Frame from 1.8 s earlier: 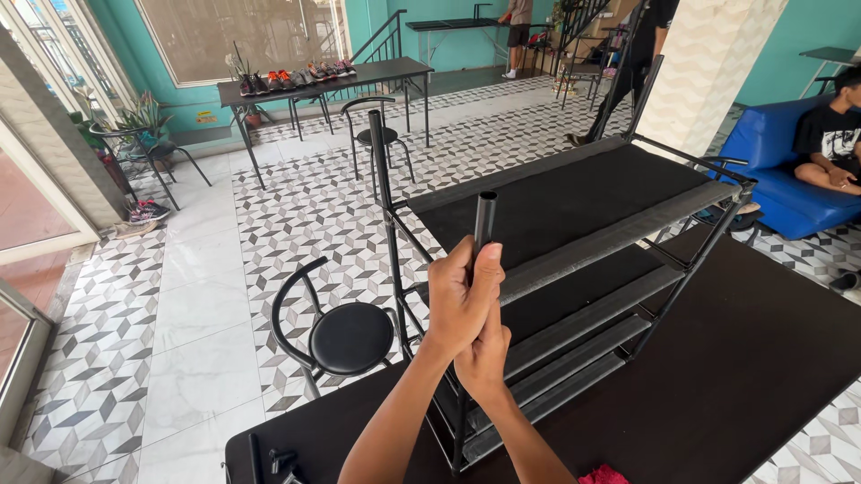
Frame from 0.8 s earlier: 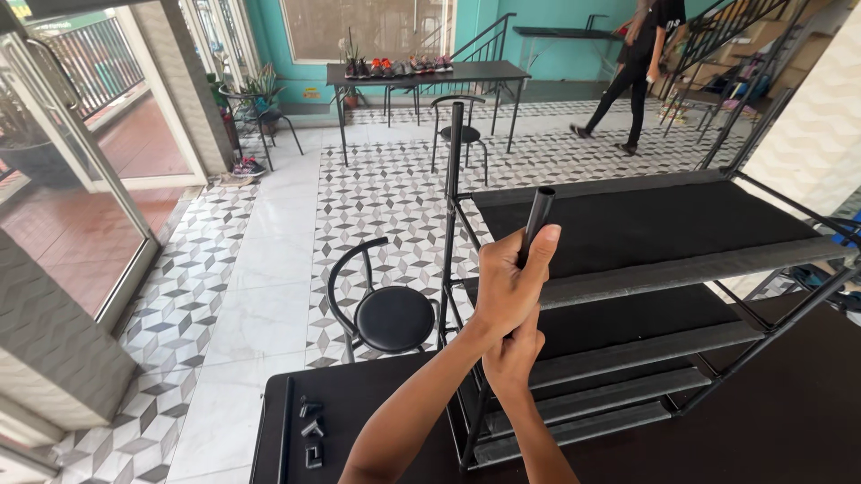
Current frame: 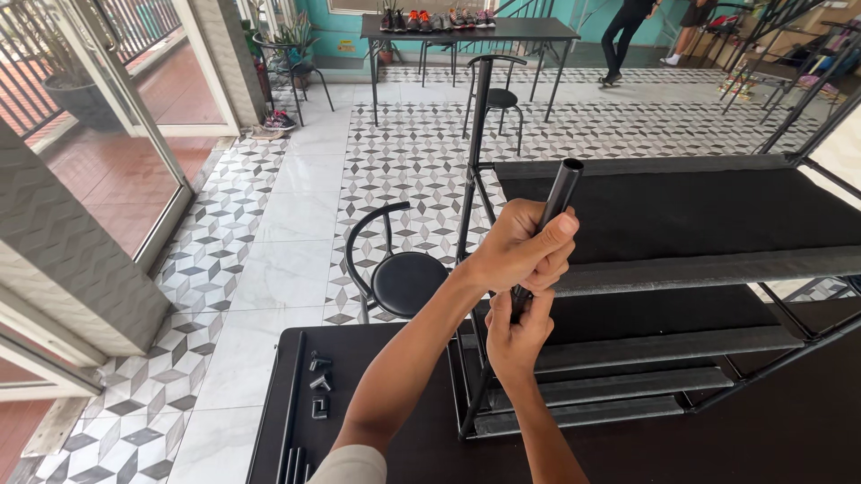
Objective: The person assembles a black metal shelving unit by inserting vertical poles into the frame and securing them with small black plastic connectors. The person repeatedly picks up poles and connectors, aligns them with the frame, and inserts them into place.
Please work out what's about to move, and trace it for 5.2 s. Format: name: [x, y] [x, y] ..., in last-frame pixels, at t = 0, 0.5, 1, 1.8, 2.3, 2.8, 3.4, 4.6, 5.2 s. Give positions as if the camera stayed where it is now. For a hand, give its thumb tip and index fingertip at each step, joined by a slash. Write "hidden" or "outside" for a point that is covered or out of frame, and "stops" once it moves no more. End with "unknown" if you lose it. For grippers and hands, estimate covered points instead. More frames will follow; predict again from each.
short black metal tube: [543, 238] [547, 225] [543, 141] [342, 436] outside outside outside outside outside
left hand: [566, 220]/[536, 251] [551, 199]/[536, 247] [506, 78]/[555, 150] [391, 374]/[406, 359] outside/[341, 481] outside outside outside [401, 419]/[402, 403]
right hand: [499, 288]/[514, 282] [493, 289]/[512, 279] [496, 290]/[516, 273] [393, 468]/[401, 432] outside outside outside outside [409, 426]/[403, 412]

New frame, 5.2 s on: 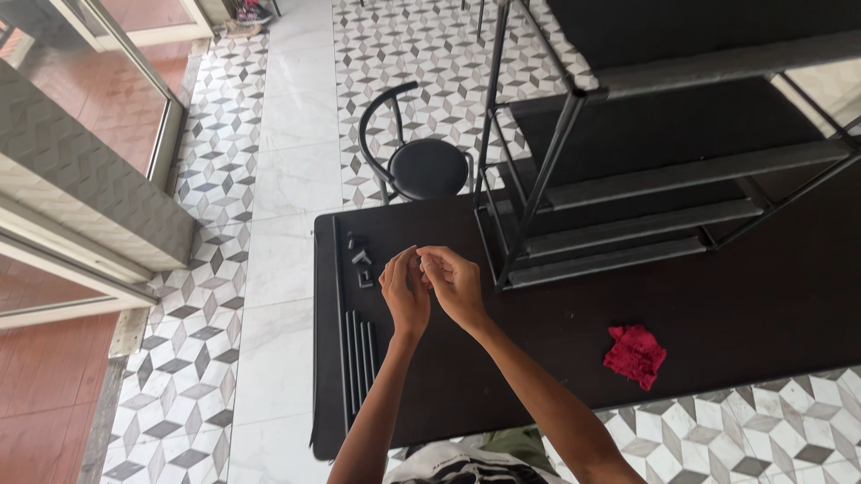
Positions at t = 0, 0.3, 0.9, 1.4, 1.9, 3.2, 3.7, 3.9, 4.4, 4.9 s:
left hand: [415, 259]/[414, 247] [433, 172]/[437, 158] [447, 7]/[452, 1] outside outside/[482, 8] [467, 2]/[479, 9] [468, 0]/[480, 3] [467, 3]/[479, 5] outside/[474, 17] [457, 2]/[469, 9]
right hand: [423, 259]/[416, 250] [471, 204]/[461, 187] [511, 18]/[500, 16] outside outside outside outside outside outside outside

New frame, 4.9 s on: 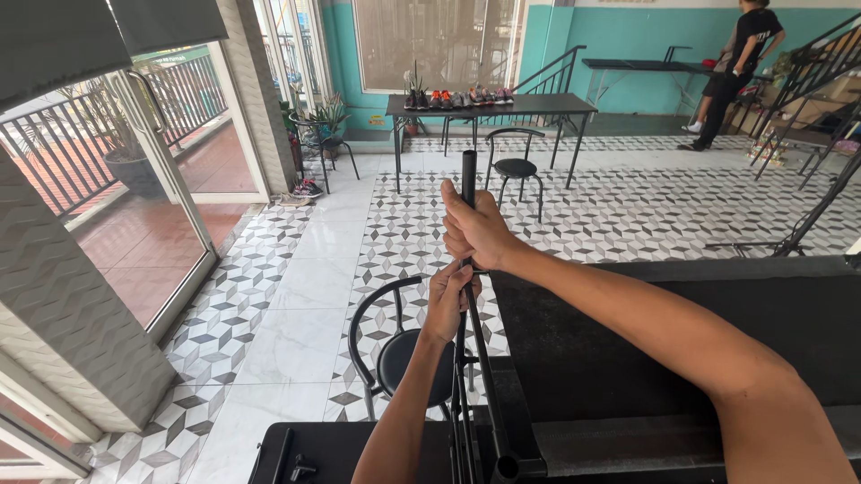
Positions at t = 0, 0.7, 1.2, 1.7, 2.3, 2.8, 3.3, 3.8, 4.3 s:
short black metal tube: [468, 204] [465, 180] [432, 185] [422, 357] outside outside outside outside outside
left hand: [465, 267]/[479, 273] [454, 271]/[474, 273] [448, 271]/[461, 254] [374, 374]/[387, 356] outside outside outside outside outside
right hand: [448, 181]/[470, 220] [447, 145]/[458, 193] [408, 196]/[404, 184] [399, 400]/[382, 356] outside outside outside outside outside

